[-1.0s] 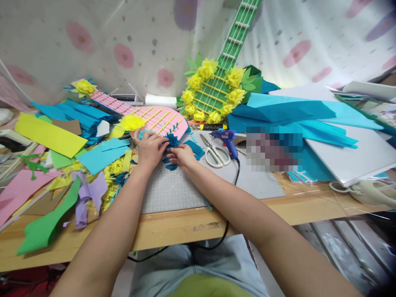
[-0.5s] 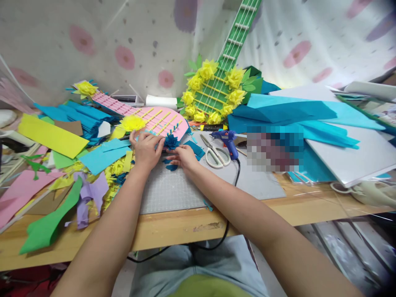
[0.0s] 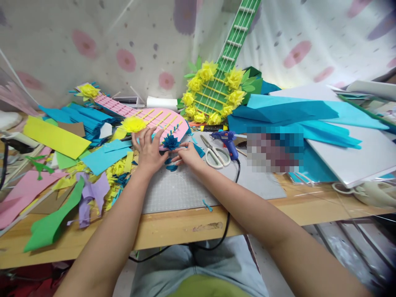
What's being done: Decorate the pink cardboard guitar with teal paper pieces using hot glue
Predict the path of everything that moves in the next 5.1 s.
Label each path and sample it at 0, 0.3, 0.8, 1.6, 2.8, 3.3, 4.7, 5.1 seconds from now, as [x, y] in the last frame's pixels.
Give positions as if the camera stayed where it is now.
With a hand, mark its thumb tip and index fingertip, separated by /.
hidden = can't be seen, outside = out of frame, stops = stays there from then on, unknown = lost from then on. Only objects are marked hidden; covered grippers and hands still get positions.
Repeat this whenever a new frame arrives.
small teal paper leaf: hidden hidden hidden [168, 161] [170, 162] [166, 153] [154, 148] [181, 151]
left hand: [166, 151]/[164, 131] [167, 149]/[166, 129] [167, 148]/[166, 129] [154, 145]/[153, 129] [169, 150]/[172, 153] [166, 146]/[170, 150] [157, 145]/[157, 155] [183, 153]/[179, 150]
right hand: [173, 152]/[181, 145] [176, 152]/[181, 144] [180, 153]/[183, 144] [204, 151]/[202, 151] [200, 156]/[199, 158] [200, 156]/[199, 158] [176, 157]/[178, 157] [178, 150]/[185, 151]

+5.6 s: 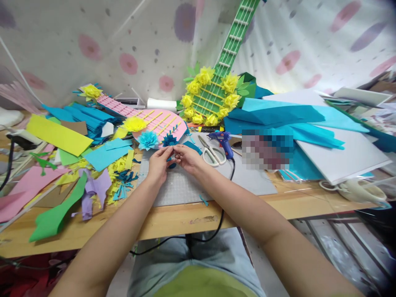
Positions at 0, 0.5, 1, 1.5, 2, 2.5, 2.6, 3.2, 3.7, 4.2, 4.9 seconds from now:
blue hot glue gun: [224, 139] [224, 141] [228, 131] [202, 149] [201, 149] [201, 149] [201, 149] [201, 149] [202, 148] [211, 143] [221, 137]
small teal paper leaf: [173, 150] [171, 151] [175, 153] [176, 153] [177, 153] [178, 153] [178, 152] [178, 152] [178, 152] [175, 151] [158, 144]
left hand: [175, 146]/[172, 147] [172, 147]/[168, 147] [177, 152]/[174, 153] [178, 153]/[175, 154] [178, 153]/[175, 154] [180, 154]/[176, 155] [180, 154]/[176, 155] [179, 153]/[176, 155] [179, 154]/[176, 155] [175, 151]/[172, 152] [159, 144]/[156, 144]
right hand: [171, 147]/[175, 147] [224, 150]/[228, 152] [218, 135]/[219, 138] [196, 156]/[197, 157] [195, 156]/[195, 154] [194, 155]/[194, 154] [195, 155]/[195, 154] [195, 156]/[195, 154] [195, 155]/[195, 153] [203, 148]/[203, 145] [216, 143]/[223, 140]

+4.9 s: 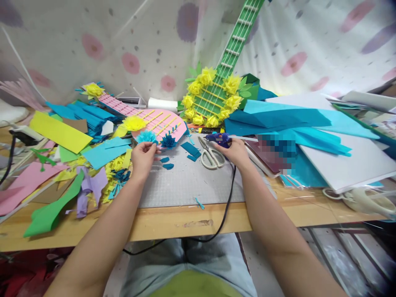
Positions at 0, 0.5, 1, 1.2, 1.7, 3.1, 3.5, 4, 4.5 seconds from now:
small teal paper leaf: [156, 144] [142, 137] [132, 134] [142, 140] [163, 146] [166, 146] [166, 147] [165, 147] hidden
left hand: [157, 144]/[154, 144] [142, 138]/[140, 140] [132, 135]/[132, 137] [145, 138]/[143, 141] [165, 148]/[163, 149] [168, 146]/[168, 149] [164, 145]/[167, 148] [162, 146]/[167, 148] [151, 141]/[158, 142]
right hand: [215, 145]/[223, 143] [206, 152]/[213, 153] [164, 148]/[161, 143] [163, 148]/[161, 141] [168, 143]/[167, 137] [167, 142]/[171, 134] [167, 142]/[171, 134] [167, 141]/[172, 134] [172, 132]/[175, 132]

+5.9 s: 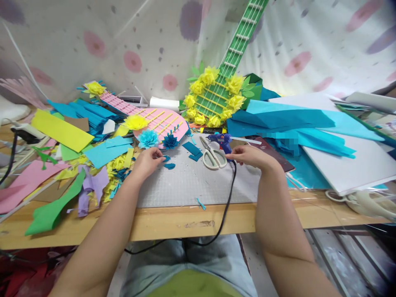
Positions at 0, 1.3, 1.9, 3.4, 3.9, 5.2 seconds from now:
blue hot glue gun: [223, 140] [199, 152] [199, 152] [207, 147] [220, 139] [223, 141]
small teal paper leaf: [165, 158] [174, 157] [174, 156] [174, 155] [142, 138] [165, 149]
left hand: [166, 158]/[162, 159] [176, 158]/[172, 158] [176, 157]/[173, 158] [175, 156]/[172, 157] [145, 139]/[142, 138] [163, 143]/[156, 138]
right hand: [221, 156]/[232, 160] [194, 159]/[197, 160] [194, 159]/[197, 160] [202, 152]/[204, 152] [213, 142]/[219, 143] [167, 148]/[172, 148]

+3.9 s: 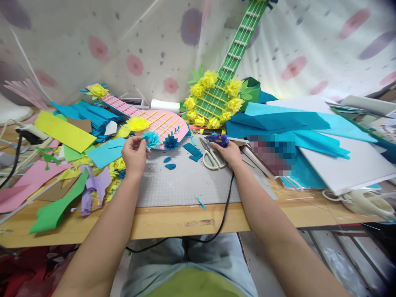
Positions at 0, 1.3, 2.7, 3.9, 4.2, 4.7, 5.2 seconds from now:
small teal paper leaf: [144, 139] [167, 150] [175, 150] [173, 149] [173, 148] hidden hidden
left hand: [147, 140]/[144, 139] [164, 144]/[157, 139] [169, 145]/[167, 128] [168, 144]/[163, 129] [168, 143]/[163, 130] [168, 149]/[166, 129] [164, 147]/[164, 129]
right hand: [212, 144]/[218, 144] [168, 149]/[173, 149] [175, 153]/[179, 146] [173, 148]/[174, 146] [175, 146]/[177, 144] [176, 148]/[177, 144] [178, 146]/[182, 141]

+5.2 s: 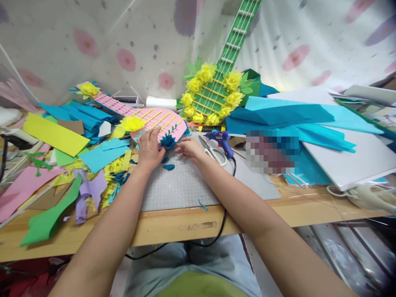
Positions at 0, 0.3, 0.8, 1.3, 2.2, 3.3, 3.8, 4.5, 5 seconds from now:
blue hot glue gun: [222, 139] [222, 139] [222, 139] [222, 139] hidden [192, 140] stops
left hand: [162, 147]/[161, 128] [144, 143]/[144, 128] [163, 160]/[162, 159] [165, 162]/[162, 161] [171, 146]/[171, 143] [166, 143]/[166, 142] stops
right hand: [177, 146]/[180, 140] [178, 155]/[180, 152] [191, 158]/[191, 159] [194, 155]/[200, 157] unknown

